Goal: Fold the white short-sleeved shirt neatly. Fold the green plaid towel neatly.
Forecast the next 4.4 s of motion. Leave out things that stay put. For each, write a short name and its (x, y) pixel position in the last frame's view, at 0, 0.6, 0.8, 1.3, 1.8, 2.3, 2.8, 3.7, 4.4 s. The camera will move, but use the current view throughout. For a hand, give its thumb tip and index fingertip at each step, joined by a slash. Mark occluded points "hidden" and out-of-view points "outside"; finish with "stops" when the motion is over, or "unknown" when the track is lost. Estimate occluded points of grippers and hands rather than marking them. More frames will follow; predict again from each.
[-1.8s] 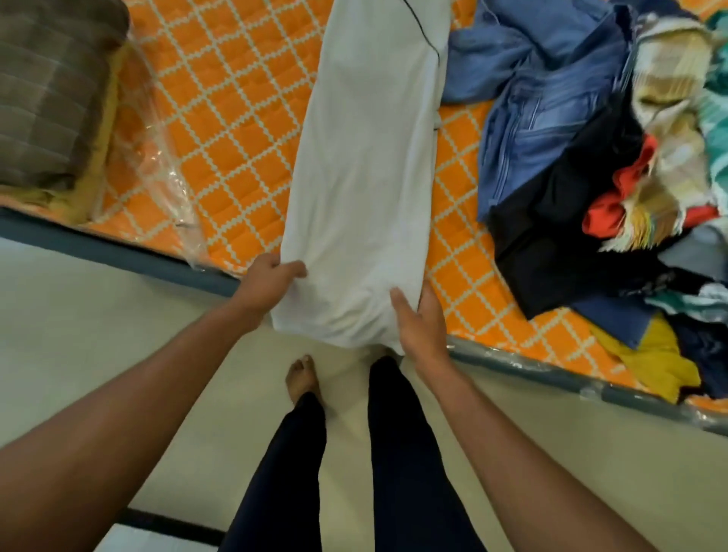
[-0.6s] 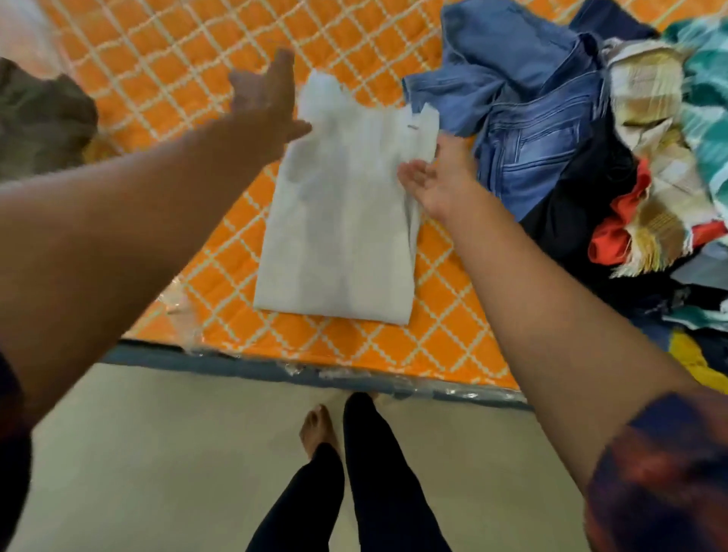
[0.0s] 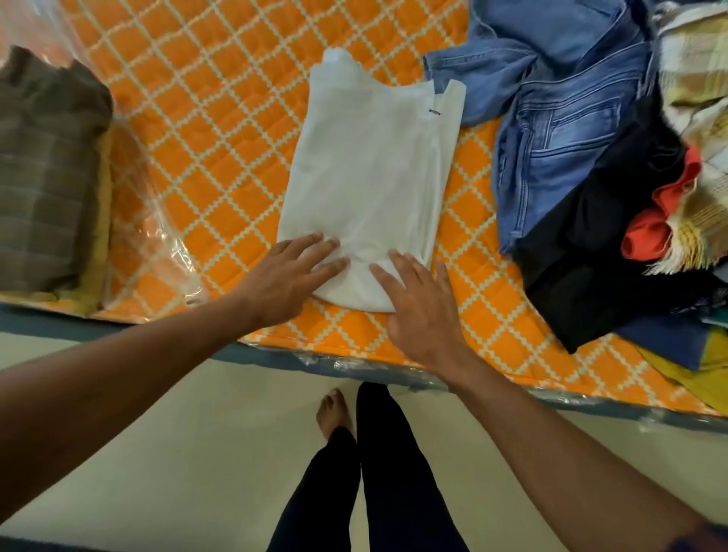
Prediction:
white short-sleeved shirt: (370, 188) (346, 275) (351, 251) (354, 244) (340, 184) outside outside (59, 15) hidden
left hand: (294, 295)/(330, 260) (287, 238)/(303, 240) (282, 186)/(299, 185) (323, 234)/(275, 212) (314, 171)/(282, 138) (97, 5)/(77, 9) outside (62, 52)/outside (424, 193)/(420, 119)
right hand: (395, 311)/(381, 266) (413, 271)/(422, 274) (407, 214)/(403, 213) (379, 284)/(403, 248) (359, 246)/(356, 181) outside outside (55, 26)/outside (539, 112)/(563, 61)

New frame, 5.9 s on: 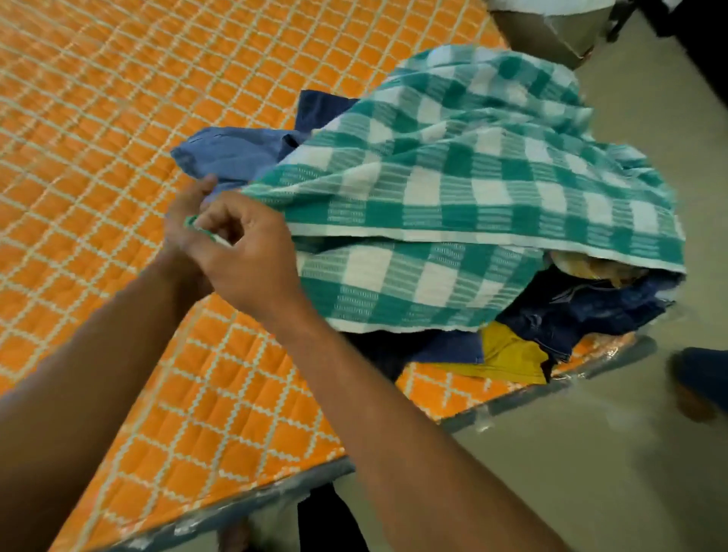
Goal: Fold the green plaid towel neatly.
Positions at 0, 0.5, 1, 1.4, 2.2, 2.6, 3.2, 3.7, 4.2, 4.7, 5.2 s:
green plaid towel: (466, 193) (348, 354) outside outside hidden (72, 355) outside outside outside (39, 517) outside

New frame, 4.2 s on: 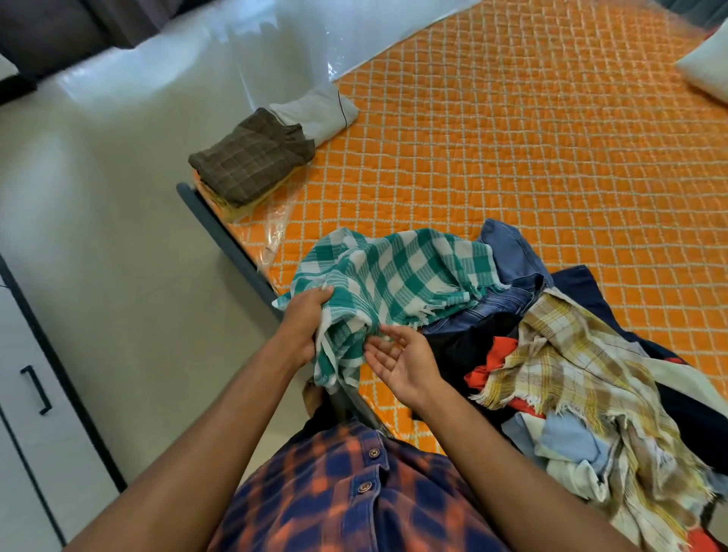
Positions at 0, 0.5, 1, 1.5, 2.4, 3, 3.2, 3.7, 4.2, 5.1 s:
green plaid towel: (381, 282) (373, 295) (369, 288) (358, 308) (357, 278) (359, 269) (352, 281) (356, 313) (359, 327) (354, 307)
left hand: (336, 291)/(350, 294) (337, 305)/(341, 320) (323, 293)/(336, 298) (324, 287)/(334, 315) (372, 312)/(334, 329) (376, 365)/(362, 374) (371, 385)/(354, 393) (311, 292)/(340, 307) (303, 250)/(306, 268) (332, 287)/(338, 311)
right hand: (381, 333)/(374, 332) (415, 299)/(414, 288) (376, 311)/(370, 307) (352, 277)/(362, 290) (379, 297)/(387, 311) (314, 316)/(329, 296) (345, 324)/(353, 323) (347, 351)/(342, 354) (398, 312)/(407, 283) (351, 381)/(332, 366)

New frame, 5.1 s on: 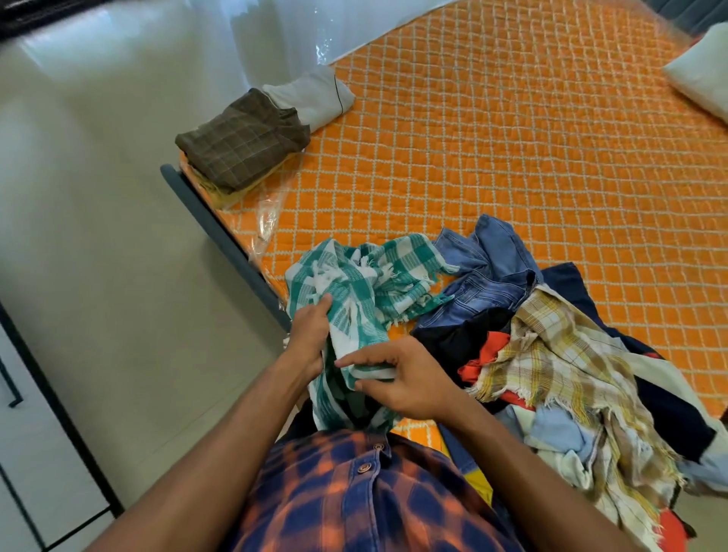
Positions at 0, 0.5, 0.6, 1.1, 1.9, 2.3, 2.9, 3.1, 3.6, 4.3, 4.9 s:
green plaid towel: (358, 302) (365, 295) (365, 314) (361, 270) (354, 275) (359, 312) (251, 347) (139, 416) (6, 547) (21, 515) outside
left hand: (335, 281)/(339, 305) (359, 283)/(344, 317) (342, 277)/(334, 318) (343, 266)/(346, 294) (342, 276)/(353, 319) (277, 223)/(305, 251) outside outside outside outside outside
right hand: (357, 377)/(338, 362) (368, 317)/(374, 331) (406, 300)/(398, 303) (355, 275)/(364, 302) (359, 299)/(344, 285) (421, 314)/(412, 297) (429, 328)/(423, 328) (383, 317)/(380, 326) (233, 273)/(225, 273) (110, 395)/(111, 408) outside

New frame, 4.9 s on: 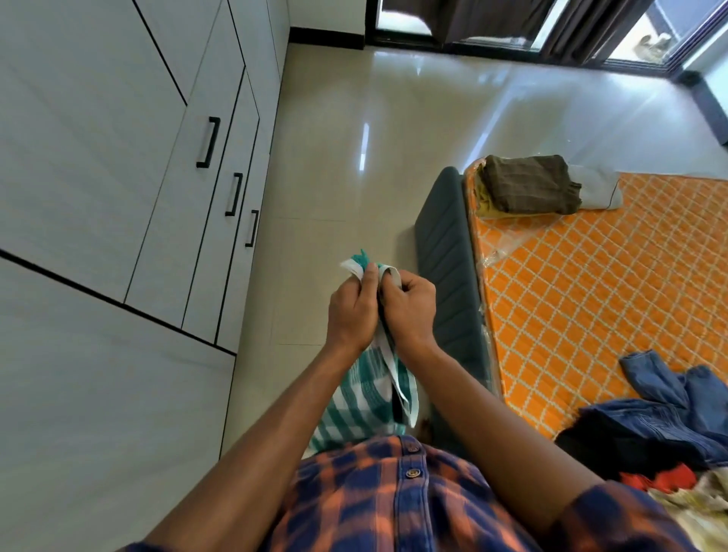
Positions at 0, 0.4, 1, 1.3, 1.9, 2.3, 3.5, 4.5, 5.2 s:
green plaid towel: (366, 381) (379, 313) (370, 309) (355, 316) (369, 285) (394, 264) (425, 327) (727, 221) (578, 323)
left hand: (371, 264)/(385, 288) (363, 251)/(376, 272) (279, 236)/(298, 247) (252, 271)/(270, 282) (277, 261)/(277, 277) (288, 160)/(302, 169) (365, 287)/(375, 297) (671, 157)/(659, 151) (543, 275)/(541, 273)
right hand: (383, 273)/(381, 302) (396, 305)/(387, 269) (445, 324)/(441, 320) (467, 281)/(450, 263) (460, 286)/(454, 276) (519, 173)/(496, 189) (524, 325)/(505, 320) outside (615, 396)/(613, 394)

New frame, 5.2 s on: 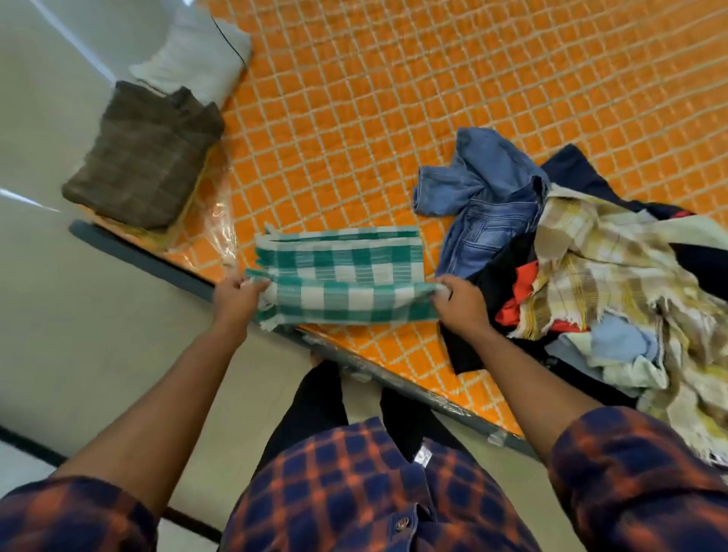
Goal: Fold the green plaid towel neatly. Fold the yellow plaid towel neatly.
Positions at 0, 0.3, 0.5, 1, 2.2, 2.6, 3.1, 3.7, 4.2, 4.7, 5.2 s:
green plaid towel: (345, 279) (348, 274) (342, 276) (345, 279) (310, 277) (307, 280) (304, 262) (257, 229) (251, 233) (223, 221) (223, 221)
left hand: (267, 281)/(263, 285) (266, 220)/(259, 227) (273, 218)/(251, 212) (348, 266)/(341, 233) (254, 234)/(276, 245) (270, 248)/(252, 253) (264, 223)/(258, 232) (235, 217)/(219, 189) (237, 219)/(229, 194) (271, 212)/(270, 207) (513, 280)/(516, 275)
right hand: (433, 295)/(430, 292) (413, 218)/(415, 214) (400, 224)/(413, 208) (384, 239)/(413, 225) (254, 266)/(272, 237) (320, 264)/(342, 247) (298, 261)/(319, 243) (229, 229)/(245, 218) (231, 232)/(237, 214) (357, 239)/(362, 234) (576, 309)/(595, 296)

